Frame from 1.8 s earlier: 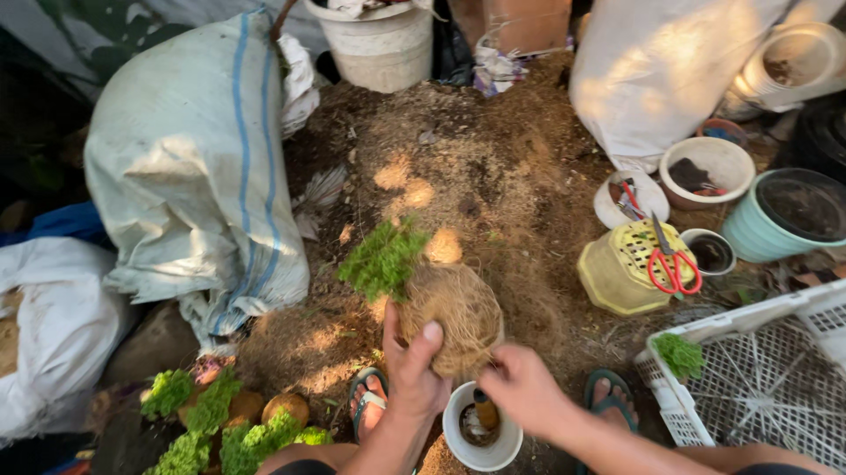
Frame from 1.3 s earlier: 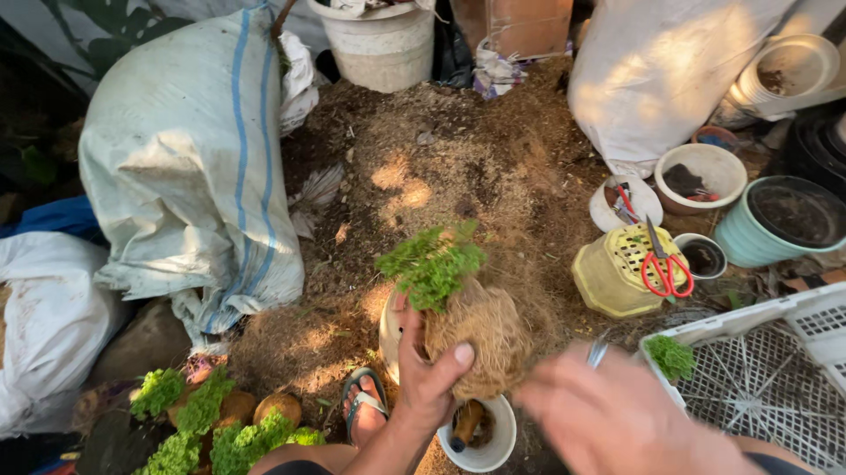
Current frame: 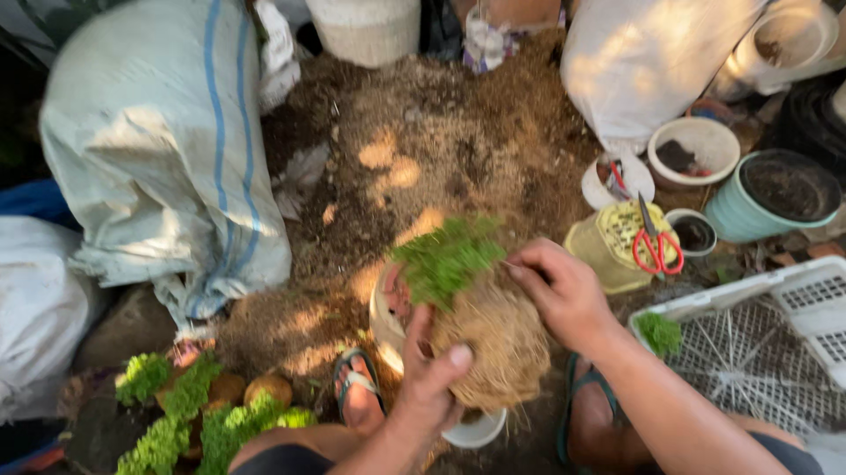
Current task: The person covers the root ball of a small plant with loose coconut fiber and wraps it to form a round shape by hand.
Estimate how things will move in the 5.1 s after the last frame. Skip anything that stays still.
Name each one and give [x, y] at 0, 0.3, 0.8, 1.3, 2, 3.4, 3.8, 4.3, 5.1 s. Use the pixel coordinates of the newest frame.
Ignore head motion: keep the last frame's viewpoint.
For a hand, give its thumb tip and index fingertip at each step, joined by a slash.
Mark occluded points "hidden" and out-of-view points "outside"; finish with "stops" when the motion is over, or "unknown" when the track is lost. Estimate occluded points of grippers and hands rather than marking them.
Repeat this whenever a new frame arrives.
small green plant with fiber-wrapped root ball: [476, 317] [369, 258] [319, 264] [332, 271] [320, 277] [359, 265] [453, 286] [494, 250] [541, 265]
spool of brown thread: [468, 414] [468, 414] [445, 370] hidden hidden [483, 429] stops
left hand: [460, 349]/[459, 279] [332, 283]/[384, 244] [241, 283]/[278, 257] [262, 284]/[285, 270] [264, 280]/[272, 280] [300, 267]/[330, 250] [439, 310]/[431, 261] [474, 294]/[456, 242] [558, 344]/[474, 263]
right hand: [514, 270]/[512, 262] [457, 320]/[446, 310] [466, 374]/[474, 343] [460, 392]/[468, 385] [447, 394]/[456, 391] [515, 354]/[499, 294] [561, 293]/[488, 270] [564, 268]/[523, 240] [599, 296]/[558, 251]

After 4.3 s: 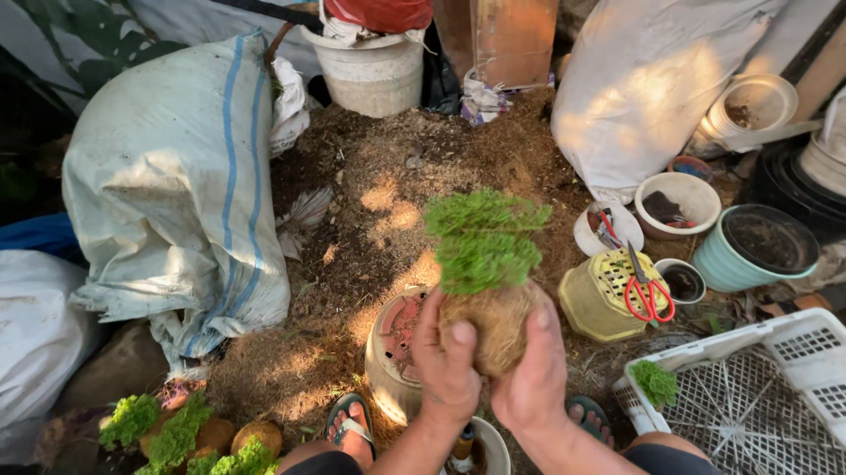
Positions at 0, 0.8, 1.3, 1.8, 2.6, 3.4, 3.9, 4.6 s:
small green plant with fiber-wrapped root ball: [486, 284] [527, 302] [531, 301] [521, 313] [542, 331] [545, 341] [540, 340] [526, 328]
left hand: [465, 322]/[453, 273] [534, 375]/[468, 293] [508, 345]/[481, 289] [462, 310]/[481, 300] [559, 396]/[498, 305] [532, 386]/[509, 324] [556, 390]/[533, 332] [469, 325]/[479, 298]
right hand: [548, 306]/[514, 277] [575, 335]/[545, 290] [530, 355]/[528, 292] [510, 363]/[507, 299] [567, 329]/[524, 308] [576, 338]/[516, 305] [560, 318]/[508, 306] [550, 315]/[504, 304]

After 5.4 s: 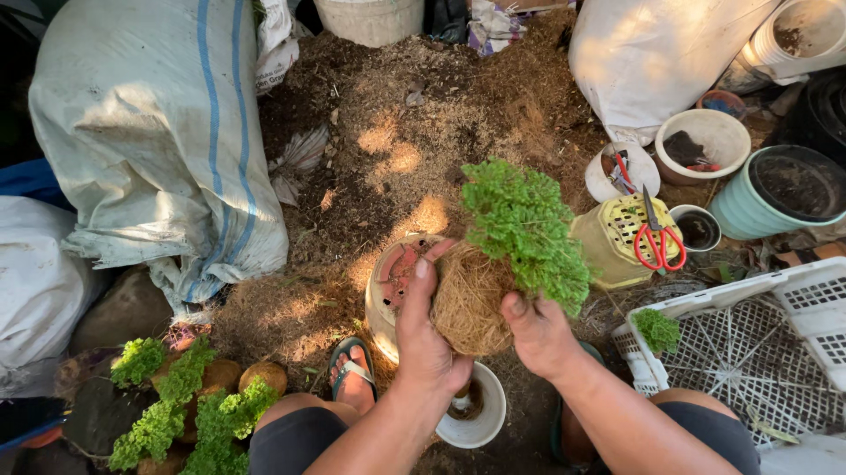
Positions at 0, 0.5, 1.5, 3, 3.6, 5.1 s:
small green plant with fiber-wrapped root ball: [494, 267] [488, 272] [516, 263] [494, 268] [479, 269] [319, 233]
left hand: [420, 266]/[453, 247] [404, 261]/[447, 248] [495, 286]/[465, 249] [452, 282]/[465, 247] [487, 290]/[468, 258] [263, 227]/[315, 207]
right hand: [510, 301]/[487, 257] [485, 313]/[478, 270] [498, 288]/[492, 270] [481, 302]/[483, 252] [537, 269]/[506, 248] [517, 269]/[523, 269]

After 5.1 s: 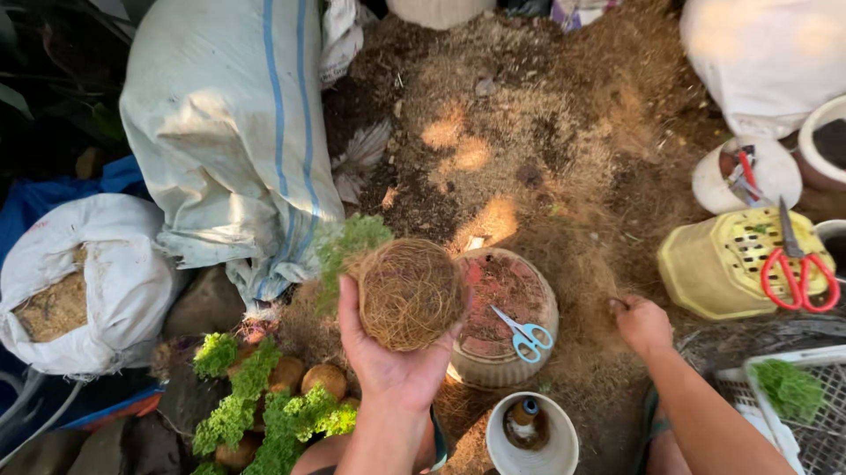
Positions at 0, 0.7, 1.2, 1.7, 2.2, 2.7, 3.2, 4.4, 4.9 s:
small green plant with fiber-wrapped root ball: [399, 288] [482, 363] [631, 384] [610, 405] [626, 409] [627, 391] [647, 419] [646, 440] [624, 415]
tuft of loose coconut fiber: [592, 293] [743, 266] [702, 325] [713, 331] [734, 318] [779, 322] [726, 360] [728, 370] [719, 363]
left hand: [337, 281]/[396, 252] [428, 371]/[504, 308] [614, 384]/[603, 356] [588, 421]/[596, 335] [608, 433]/[615, 341] [617, 406]/[611, 344] [632, 447]/[629, 365] outside/[644, 384] [640, 459]/[585, 350]
right hand: [609, 301]/[615, 300] [815, 248]/[814, 246] [729, 327]/[723, 321] [735, 371]/[718, 332] [814, 338]/[808, 289] [816, 333]/outside [703, 389]/[729, 331] [746, 382]/[727, 370] outside

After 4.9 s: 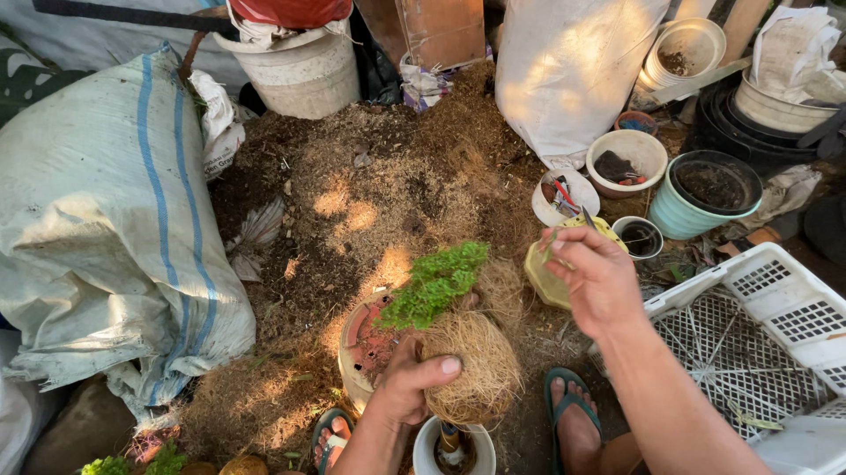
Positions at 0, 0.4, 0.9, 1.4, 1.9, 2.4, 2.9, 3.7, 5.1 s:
small green plant with fiber-wrapped root ball: [456, 346] [448, 344] [445, 341] [396, 307] [396, 307] [405, 312] [409, 316] [410, 317] [412, 327]
tuft of loose coconut fiber: [498, 288] [495, 289] [496, 283] [524, 268] [513, 270] [500, 278] [453, 288] [451, 278] [436, 324]
left hand: [453, 359]/[433, 318] [429, 360]/[448, 311] [424, 354]/[441, 300] [364, 299]/[392, 287] [364, 298]/[393, 287] [375, 301]/[402, 290] [382, 305]/[413, 292] [375, 303]/[410, 289] [394, 321]/[422, 309]
right hand: [558, 249]/[558, 243] [545, 245]/[539, 236] [509, 270]/[494, 257] [529, 258]/[532, 223] [518, 270]/[515, 233] [522, 258]/[502, 232] [468, 287]/[484, 251] [471, 305]/[462, 263] [433, 344]/[444, 293]

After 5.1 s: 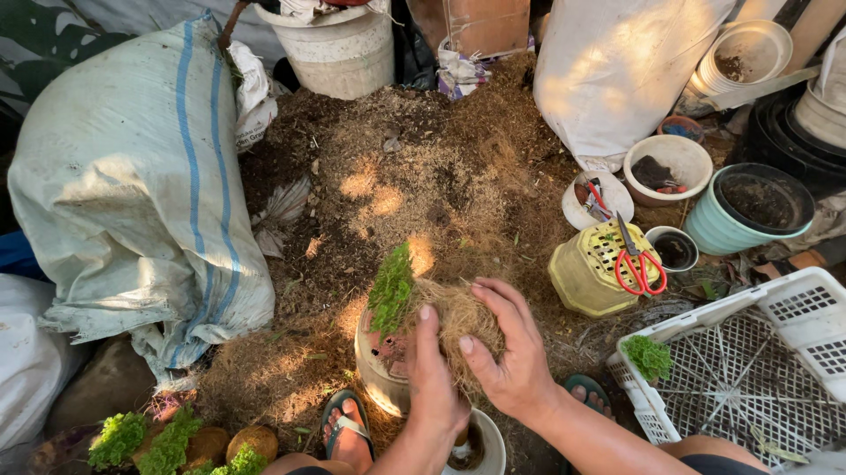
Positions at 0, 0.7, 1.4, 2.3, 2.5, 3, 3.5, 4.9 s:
small green plant with fiber-wrapped root ball: [443, 321] [452, 293] [463, 286] [476, 276] [492, 268] [470, 302] [450, 296] [477, 285]
left hand: [425, 313]/[452, 302] [491, 333]/[455, 294] [493, 334]/[440, 277] [495, 351]/[424, 282] [427, 314]/[400, 267] [447, 316]/[445, 287] [450, 315]/[423, 289] [494, 333]/[418, 279]
right hand: [465, 340]/[479, 289] [509, 294]/[493, 266] [541, 287]/[488, 269] [482, 315]/[477, 271] [522, 291]/[484, 269] [500, 318]/[475, 291] [473, 337]/[485, 285] [498, 307]/[483, 295]

